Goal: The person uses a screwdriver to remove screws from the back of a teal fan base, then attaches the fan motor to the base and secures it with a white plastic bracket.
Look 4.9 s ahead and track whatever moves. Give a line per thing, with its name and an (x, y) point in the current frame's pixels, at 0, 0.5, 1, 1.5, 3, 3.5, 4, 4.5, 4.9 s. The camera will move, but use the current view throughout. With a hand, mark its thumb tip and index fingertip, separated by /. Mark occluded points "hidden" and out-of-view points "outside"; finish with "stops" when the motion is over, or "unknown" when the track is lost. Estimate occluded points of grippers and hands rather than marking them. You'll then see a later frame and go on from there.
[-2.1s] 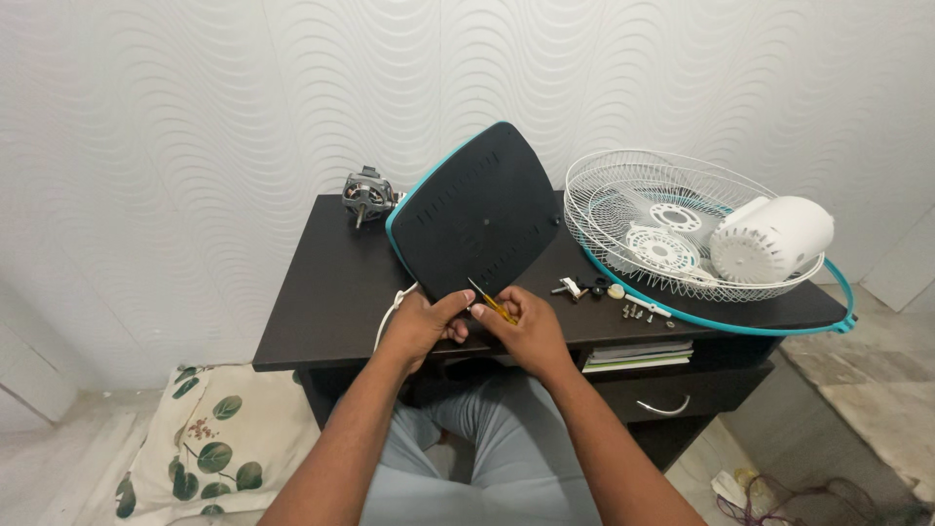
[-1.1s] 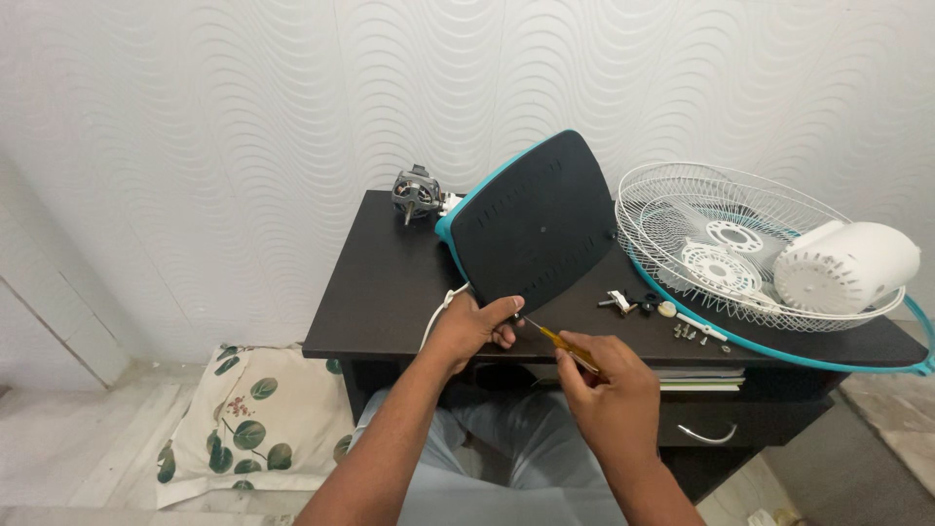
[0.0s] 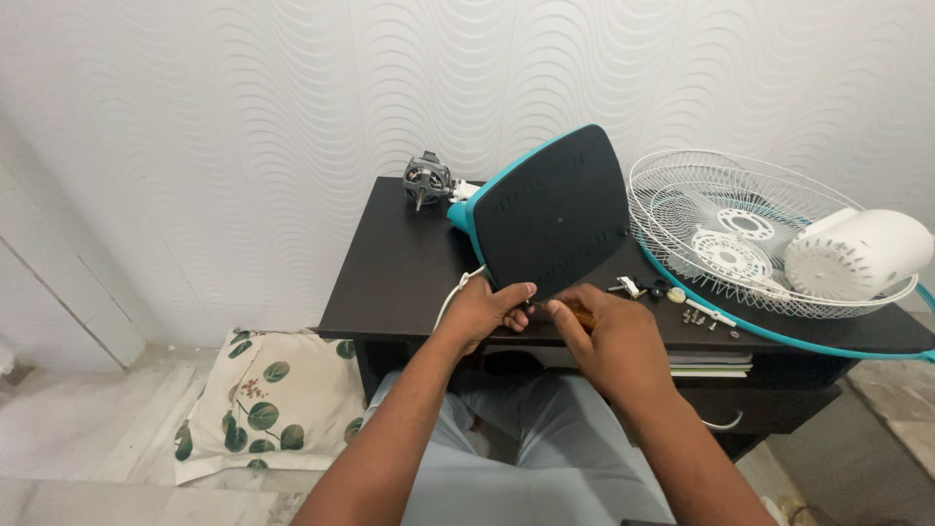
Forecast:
right hand: (557, 312)/(563, 306) (566, 310)/(581, 299) (568, 317)/(589, 304) (580, 324)/(599, 305) (571, 318)/(585, 326) (568, 317)/(582, 320) (567, 319)/(576, 315) (563, 323)/(574, 312) (564, 328)/(575, 306)

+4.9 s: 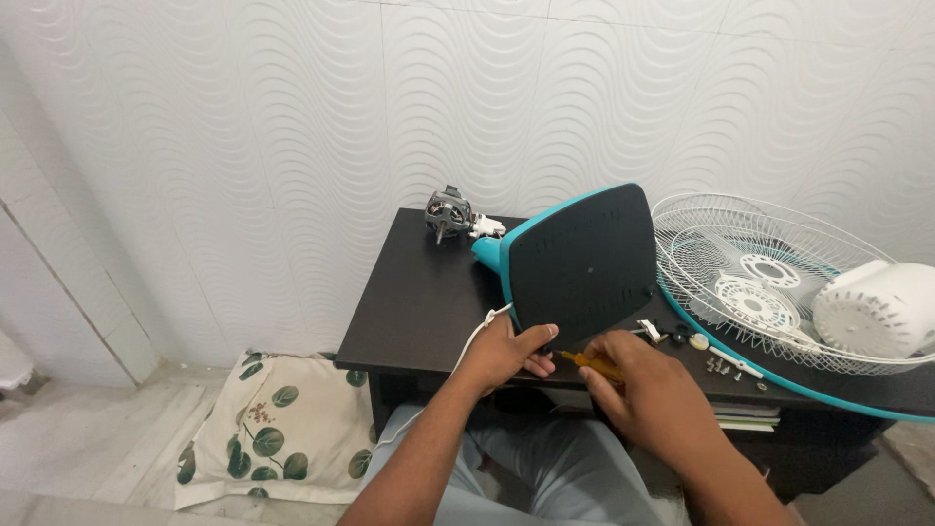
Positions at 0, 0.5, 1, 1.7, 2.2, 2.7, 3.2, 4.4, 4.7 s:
teal fan base with black bottom plate: (579, 264) (580, 267) (578, 266) (580, 264) (582, 270) (584, 277) (584, 278) (589, 281) (589, 284)
right hand: (583, 372)/(594, 350) (585, 367)/(598, 360) (583, 367)/(597, 371) (579, 362)/(593, 367) (582, 363)/(595, 358) (582, 374)/(591, 362) (583, 371)/(599, 344) (580, 379)/(589, 355) (581, 375)/(586, 372)

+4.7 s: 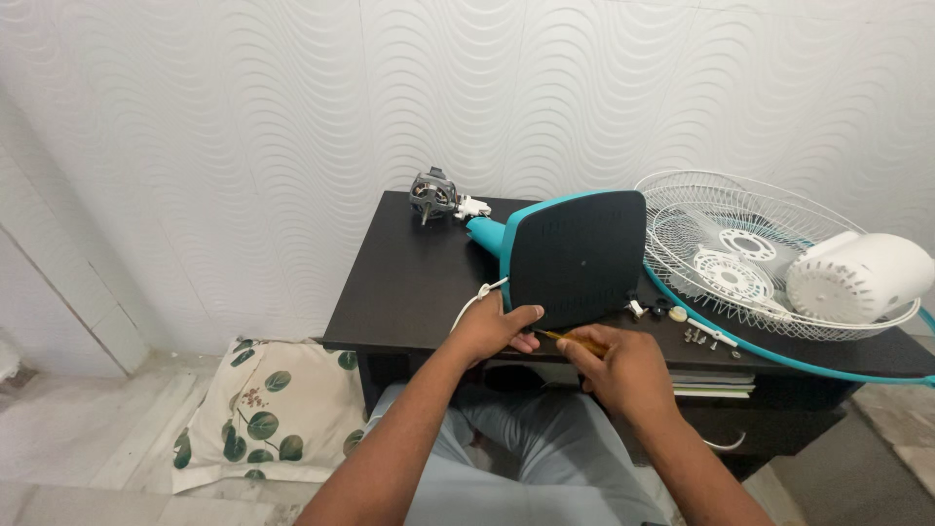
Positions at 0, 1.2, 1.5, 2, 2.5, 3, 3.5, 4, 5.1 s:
teal fan base with black bottom plate: (573, 260) (571, 256) (571, 257) (569, 257) (541, 257) (511, 269) stops
yellow-handled screwdriver: (571, 340) (551, 336) (552, 338) (547, 335) (623, 355) (641, 311) (644, 306) (615, 310) (533, 317)
small black rubber foot with screw: (657, 311) (657, 311) (657, 311) (657, 311) (657, 311) (632, 317) (607, 322) (584, 327) (518, 325)
left hand: (538, 308)/(527, 319) (540, 308)/(528, 317) (539, 310)/(526, 320) (537, 307)/(526, 316) (520, 312)/(513, 315) (473, 323)/(454, 339) (446, 312)/(433, 336) (531, 334)/(530, 324) (465, 263)/(433, 215)
right hand: (566, 348)/(571, 345) (554, 348)/(564, 343) (553, 347)/(566, 343) (552, 336)/(561, 344) (606, 361)/(631, 370) (653, 321)/(652, 314) (654, 320)/(661, 315) (600, 326)/(586, 333) (522, 333)/(519, 330)

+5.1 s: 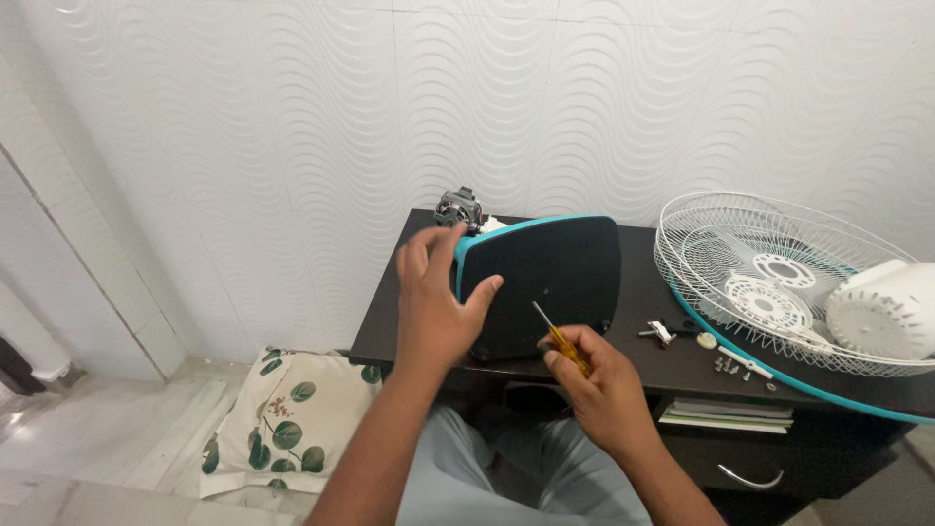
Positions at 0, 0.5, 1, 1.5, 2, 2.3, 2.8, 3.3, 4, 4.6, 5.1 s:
teal fan base with black bottom plate: (539, 286) (558, 286) (553, 286) (554, 287) (556, 282) (559, 283) (555, 261) stops
yellow-handled screwdriver: (561, 339) (513, 267) (505, 269) (502, 271) (508, 261) (516, 267) (517, 324) (503, 328) (493, 319) (499, 319) (502, 315)
small black rubber foot with screw: (546, 348) hidden hidden hidden hidden (491, 275) (468, 303) stops
left hand: (495, 283)/(465, 234) (507, 290)/(491, 240) (502, 292)/(493, 241) (510, 288)/(495, 242) (502, 285)/(489, 244) (504, 283)/(496, 247) (487, 295)/(468, 265) stops
right hand: (550, 355)/(546, 352) (502, 276)/(502, 256) (497, 282)/(497, 262) (492, 281)/(500, 265) (490, 275)/(494, 248) (508, 274)/(518, 242) (508, 328)/(519, 309) (494, 333)/(500, 318) (486, 327)/(506, 307) (493, 330)/(513, 318) (498, 328)/(520, 323)

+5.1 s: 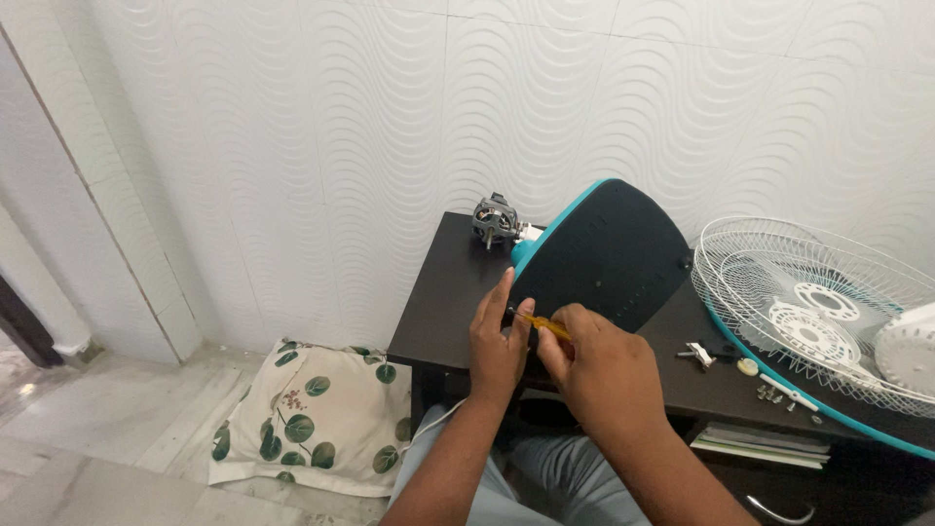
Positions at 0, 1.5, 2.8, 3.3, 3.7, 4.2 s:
yellow-handled screwdriver: (545, 324) (542, 326) (534, 340) (545, 350) (539, 345) (543, 353)
left hand: (534, 301)/(509, 270) (536, 303)/(511, 271) (553, 306)/(516, 289) stops
right hand: (541, 337)/(562, 333) (542, 336)/(568, 350) (547, 346)/(559, 357) (554, 375)/(565, 353) (554, 352)/(561, 365) (545, 371)/(559, 364)

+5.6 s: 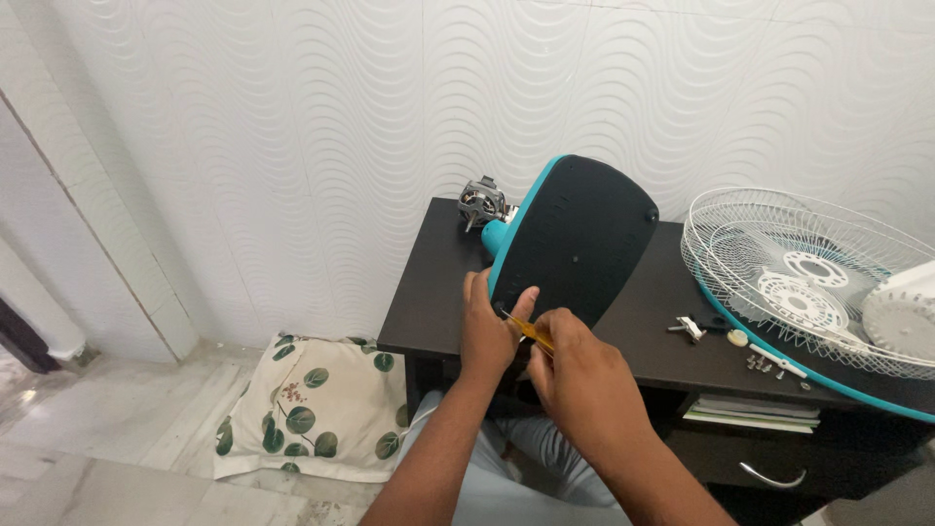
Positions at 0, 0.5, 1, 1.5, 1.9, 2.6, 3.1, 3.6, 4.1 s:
right hand: (532, 351)/(546, 335) (525, 350)/(544, 327) (521, 334)/(544, 338) (532, 331)/(553, 325) (538, 330)/(559, 342) (519, 329)/(544, 340) (534, 337)/(547, 329) (530, 343)/(543, 332) (528, 346)/(542, 332)

